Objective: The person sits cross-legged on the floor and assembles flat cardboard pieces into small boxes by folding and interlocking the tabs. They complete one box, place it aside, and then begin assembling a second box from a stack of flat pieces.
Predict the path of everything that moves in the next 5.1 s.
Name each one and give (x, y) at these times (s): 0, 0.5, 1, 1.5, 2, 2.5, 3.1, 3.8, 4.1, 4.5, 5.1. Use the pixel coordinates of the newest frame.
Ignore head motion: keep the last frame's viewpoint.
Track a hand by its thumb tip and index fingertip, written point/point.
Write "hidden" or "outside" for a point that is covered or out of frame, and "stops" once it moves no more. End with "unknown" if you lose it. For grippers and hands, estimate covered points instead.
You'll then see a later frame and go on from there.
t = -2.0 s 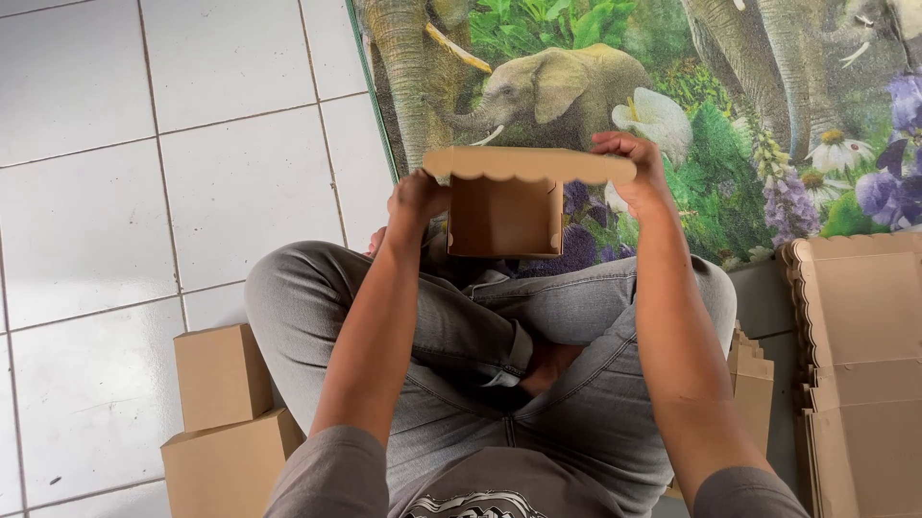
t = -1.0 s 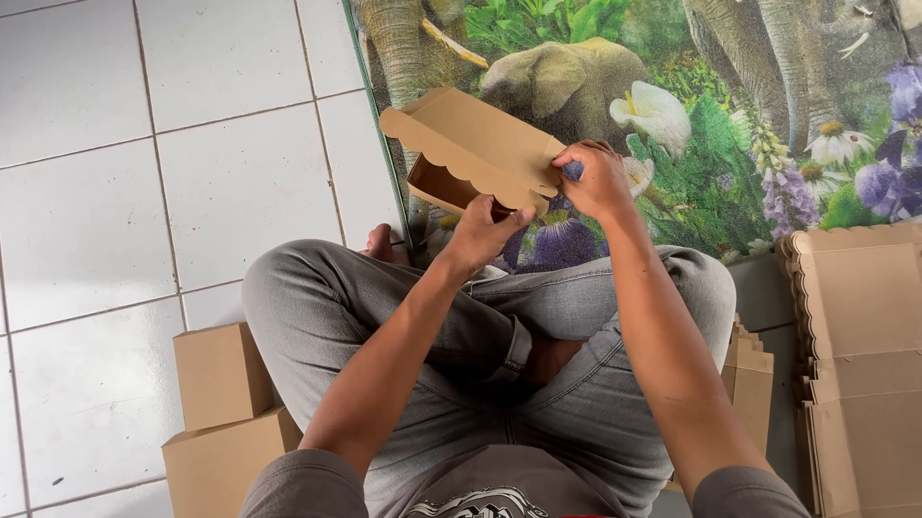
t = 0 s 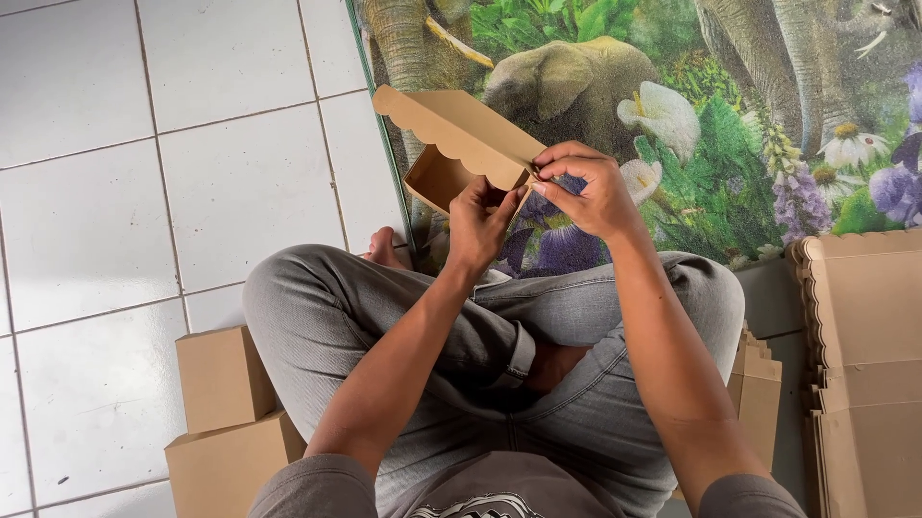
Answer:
left hand: (523, 189)/(513, 198) (528, 198)/(516, 206) (527, 199)/(515, 209) (524, 198)/(508, 214) (516, 191)/(514, 193) (518, 182)/(521, 192) (514, 185)/(518, 196) (509, 181)/(521, 186) (501, 184)/(513, 188) (497, 179)/(508, 182) (508, 179)/(506, 181)
right hand: (536, 182)/(538, 180) (543, 186)/(540, 183) (541, 186)/(539, 182) (539, 185)/(536, 181) (543, 183)/(541, 180) (541, 180)/(538, 183) (536, 178)/(537, 179) (530, 175)/(530, 180) (522, 177)/(522, 184) (517, 187)/(519, 174) (516, 186)/(523, 145)

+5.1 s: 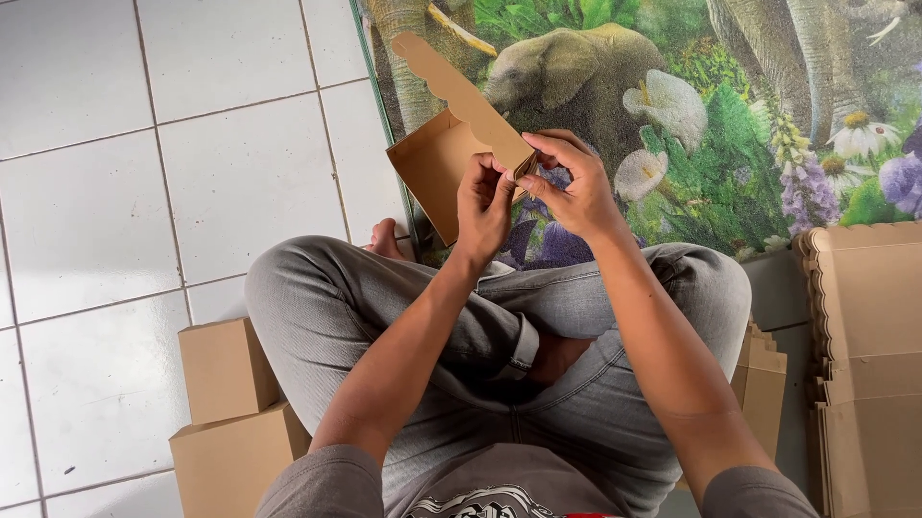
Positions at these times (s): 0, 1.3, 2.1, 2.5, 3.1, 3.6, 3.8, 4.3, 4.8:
brown cardboard box with scalloped lid: (457, 147) (463, 142) (465, 132) (496, 137) (530, 165) (551, 159) (558, 163) (565, 163) (562, 156)
left hand: (511, 169)/(509, 171) (528, 167)/(520, 174) (518, 166)/(516, 176) (499, 144)/(472, 123) (460, 131)/(431, 101) (482, 143)/(483, 142) (492, 149)/(496, 148) (500, 144)/(509, 138) (494, 138)/(499, 134)
right hand: (519, 177)/(526, 135) (515, 176)/(518, 142) (516, 181)/(520, 127) (561, 157)/(567, 101) (632, 122)/(617, 86) (518, 162)/(524, 185) (484, 166)/(499, 168) (520, 171)/(514, 179) (525, 152)/(532, 162)

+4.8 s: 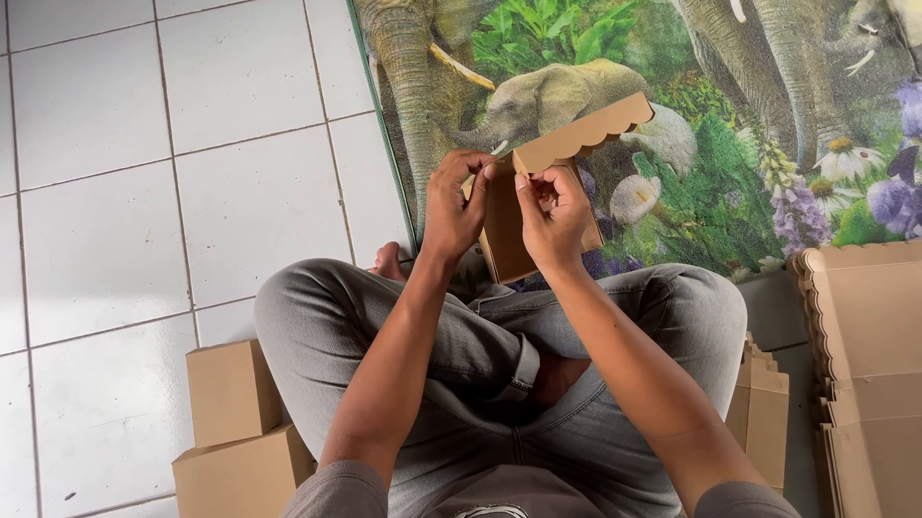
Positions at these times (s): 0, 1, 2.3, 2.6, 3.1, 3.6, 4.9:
left hand: (491, 163)/(496, 160) (499, 173)/(501, 177) (498, 176)/(502, 182) (501, 178)/(503, 185) (527, 200)/(504, 181) (509, 181)/(522, 159) (508, 184)/(513, 166)

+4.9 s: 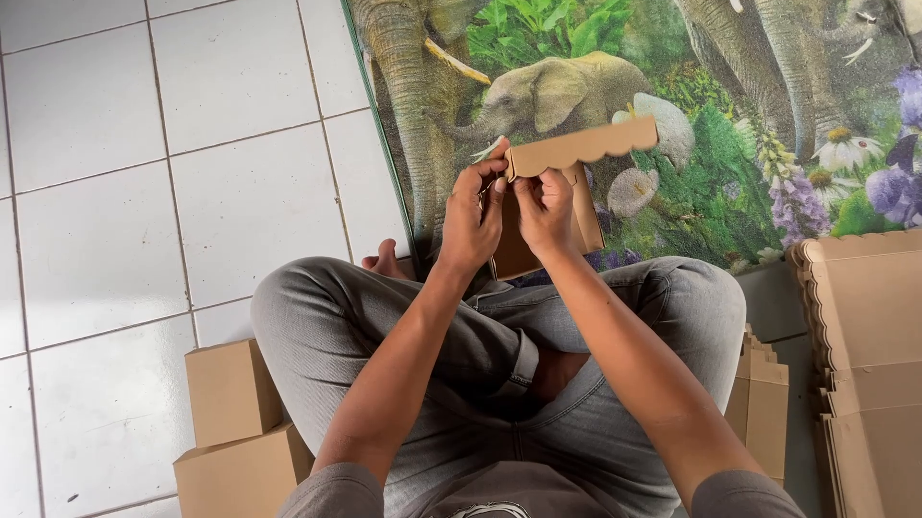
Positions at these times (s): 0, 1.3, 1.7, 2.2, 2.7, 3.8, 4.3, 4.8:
brown cardboard box with scalloped lid: (559, 180) (562, 169) (557, 170) (553, 186) (518, 183) stops
left hand: (502, 179)/(507, 162) (499, 176)/(511, 192) (484, 178)/(468, 184) (474, 173)/(472, 157) (439, 142)/(441, 123) (454, 180)/(457, 168) (468, 201)/(454, 187) (462, 210)/(448, 198)
right hand: (517, 172)/(514, 168) (507, 175)/(514, 197) (541, 168)/(530, 175) (607, 153)/(629, 118) (585, 138)/(586, 129) (588, 165)/(592, 160) (574, 197)/(584, 182) (573, 209)/(579, 194)

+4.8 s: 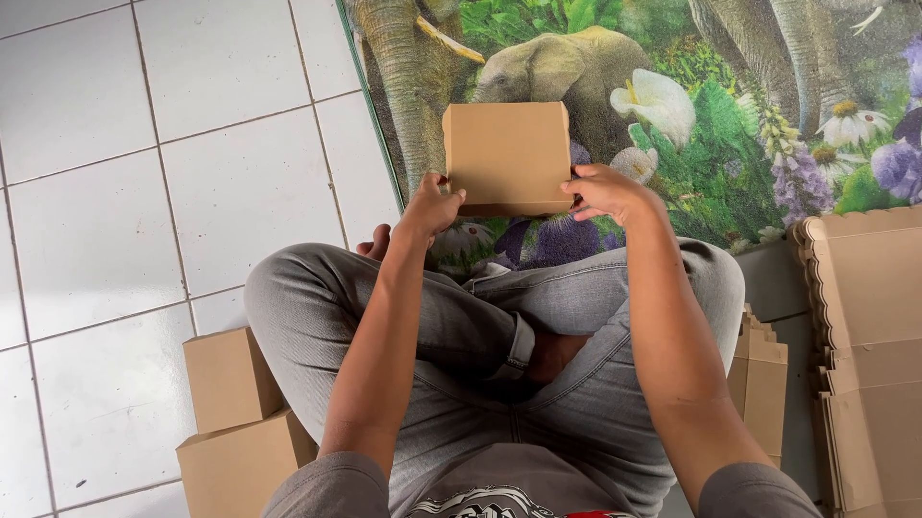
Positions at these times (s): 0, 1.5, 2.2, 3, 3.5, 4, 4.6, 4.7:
left hand: (456, 193)/(443, 180) (465, 202)/(447, 183) (527, 183)/(507, 140) (509, 175)/(491, 142) (483, 169)/(455, 134) (455, 160)/(441, 150) (457, 187)/(454, 183) (459, 185)/(454, 184)
right hand: (568, 188)/(575, 173) (555, 188)/(560, 173) (494, 205)/(486, 164) (513, 195)/(494, 162) (530, 151)/(539, 115) (562, 143)/(594, 130) (562, 173)/(568, 169) (559, 170)/(565, 162)

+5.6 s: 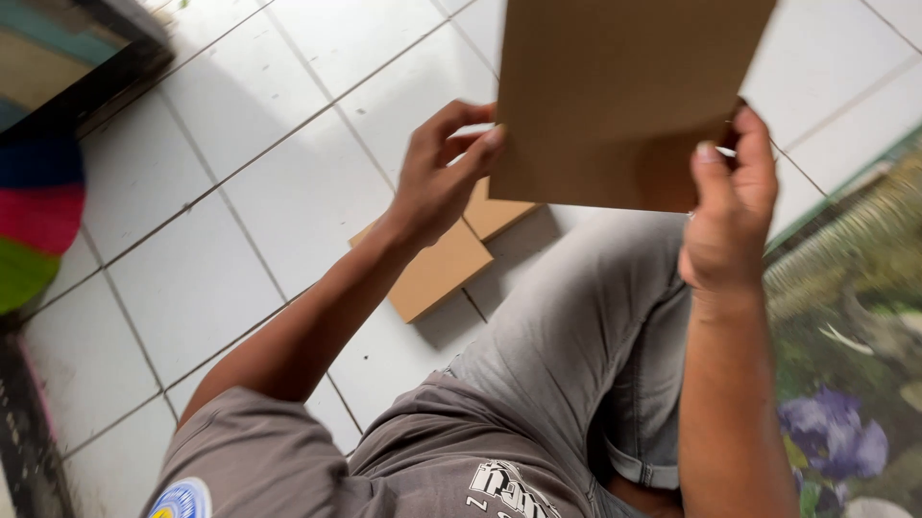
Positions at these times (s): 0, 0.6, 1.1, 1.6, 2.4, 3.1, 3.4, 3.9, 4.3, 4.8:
brown cardboard box with scalloped lid: (622, 94) (384, 236) (392, 238) (395, 240) (572, 238) hidden hidden hidden hidden hidden
left hand: (500, 130)/(509, 127) (359, 283)/(362, 280) (367, 284)/(369, 282) (371, 291)/(335, 280) (812, 345)/(823, 320) (839, 354)/(832, 323) (816, 370)/(812, 339) (817, 366)/(817, 335) (848, 356)/(848, 327) (901, 389)/(916, 367)
right hand: (705, 151)/(727, 104) (453, 223)/(444, 214) (463, 227)/(453, 218) (458, 232)/(459, 216) outside/(783, 502) outside outside outside outside outside

